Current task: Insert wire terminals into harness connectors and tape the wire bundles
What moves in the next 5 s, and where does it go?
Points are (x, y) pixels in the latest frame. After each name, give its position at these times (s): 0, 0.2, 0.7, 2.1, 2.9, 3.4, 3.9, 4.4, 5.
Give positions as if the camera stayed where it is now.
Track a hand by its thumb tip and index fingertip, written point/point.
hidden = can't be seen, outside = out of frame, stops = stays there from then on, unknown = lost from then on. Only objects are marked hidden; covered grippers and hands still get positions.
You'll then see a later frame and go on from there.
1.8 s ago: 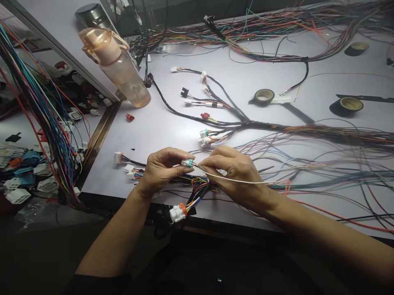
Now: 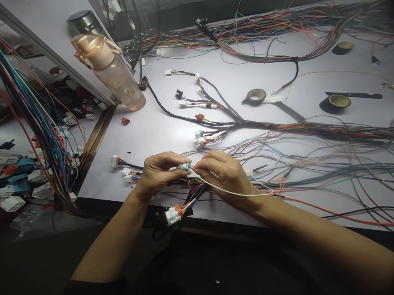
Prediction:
white and teal connector with loose wires: (185, 167) (184, 166) (180, 159) (171, 148) (174, 147) (174, 148) hidden hidden hidden
left hand: (189, 176)/(186, 164) (189, 175)/(186, 164) (183, 165)/(181, 156) (172, 150)/(172, 145) (176, 150)/(175, 144) (176, 151)/(175, 143) (191, 136)/(190, 130) (204, 136)/(204, 130) (202, 138)/(204, 128)
right hand: (198, 167)/(195, 174) (196, 168)/(193, 172) (200, 171)/(193, 159) (220, 146)/(215, 145) (212, 133)/(209, 134) (213, 130)/(211, 131) (214, 130)/(210, 131) (215, 128)/(211, 129) (214, 129)/(213, 132)

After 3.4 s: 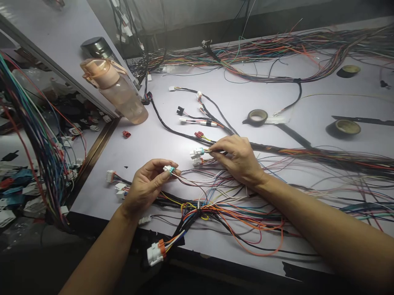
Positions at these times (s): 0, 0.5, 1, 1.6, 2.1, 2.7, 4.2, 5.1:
white and teal connector with loose wires: (169, 170) hidden hidden hidden hidden (180, 168) hidden hidden
left hand: (171, 173)/(170, 165) (187, 159)/(187, 151) (201, 159)/(202, 151) (199, 160)/(202, 150) (197, 157)/(201, 150) (177, 144)/(196, 148) (199, 163)/(198, 153) (198, 165)/(198, 153)

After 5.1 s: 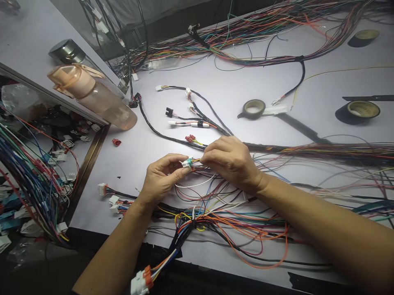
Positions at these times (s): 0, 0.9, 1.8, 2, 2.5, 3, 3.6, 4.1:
left hand: (189, 172)/(188, 159) (190, 168)/(189, 159) (187, 163)/(190, 169) (186, 162)/(189, 172) (183, 160)/(186, 171) (184, 158)/(186, 169) (183, 157)/(187, 167) (185, 157)/(187, 167)

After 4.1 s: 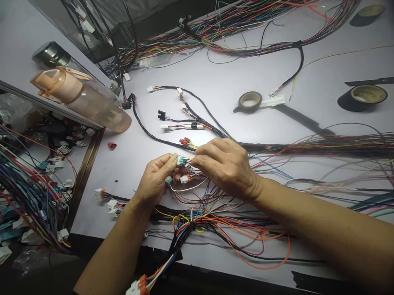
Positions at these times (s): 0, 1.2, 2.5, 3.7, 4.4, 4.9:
white and teal connector with loose wires: (168, 179) (168, 179) (170, 181) (168, 183) (168, 184) (164, 193)
left hand: (180, 157)/(183, 167) (179, 156)/(182, 168) (179, 156)/(182, 168) (180, 164)/(182, 160) (181, 166)/(183, 159) (159, 193)/(161, 175)

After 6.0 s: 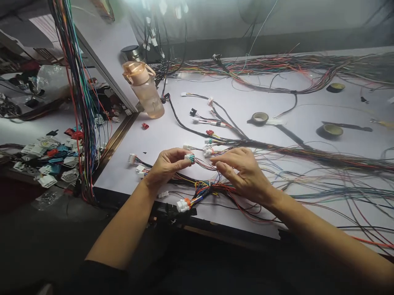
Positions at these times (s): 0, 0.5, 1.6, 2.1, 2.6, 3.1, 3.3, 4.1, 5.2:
white and teal connector with loose wires: (190, 157) (192, 161) (195, 163) (191, 156) (185, 149) (185, 149) (185, 149) (198, 140) (192, 142)
left hand: (191, 162)/(193, 156) (193, 163)/(193, 161) (195, 170)/(197, 160) (193, 160)/(191, 154) (188, 153)/(184, 146) (188, 152)/(185, 147) (189, 153)/(185, 148) (204, 143)/(197, 138) (198, 145)/(192, 141)
right hand: (218, 165)/(212, 163) (216, 166)/(217, 172) (217, 171)/(216, 173) (294, 165)/(277, 151) unknown

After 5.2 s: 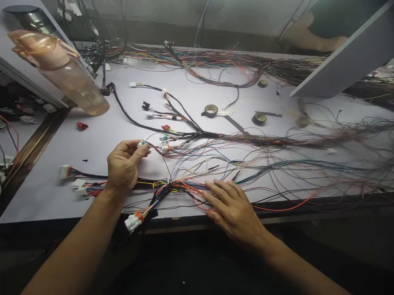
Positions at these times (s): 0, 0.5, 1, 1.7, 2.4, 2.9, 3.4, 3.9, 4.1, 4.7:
white and teal connector with loose wires: (142, 143) (143, 145) (142, 146) (144, 145) (144, 143) (136, 148) (153, 167) (161, 165) (161, 166) (150, 152)
left hand: (149, 147)/(143, 143) (150, 147)/(144, 144) (149, 148)/(143, 144) (151, 148)/(144, 143) (152, 146)/(143, 141) (140, 150)/(138, 145) (155, 171)/(156, 165) (165, 169)/(166, 164) (165, 169)/(166, 164) (158, 154)/(156, 150)
right hand: (210, 209)/(202, 194) (207, 217)/(200, 204) (192, 200)/(188, 184) (204, 217)/(196, 200) (231, 232)/(222, 217) (222, 191)/(212, 178) (199, 183)/(192, 171) (205, 192)/(199, 179) (211, 183)/(204, 174) (224, 203)/(219, 187)

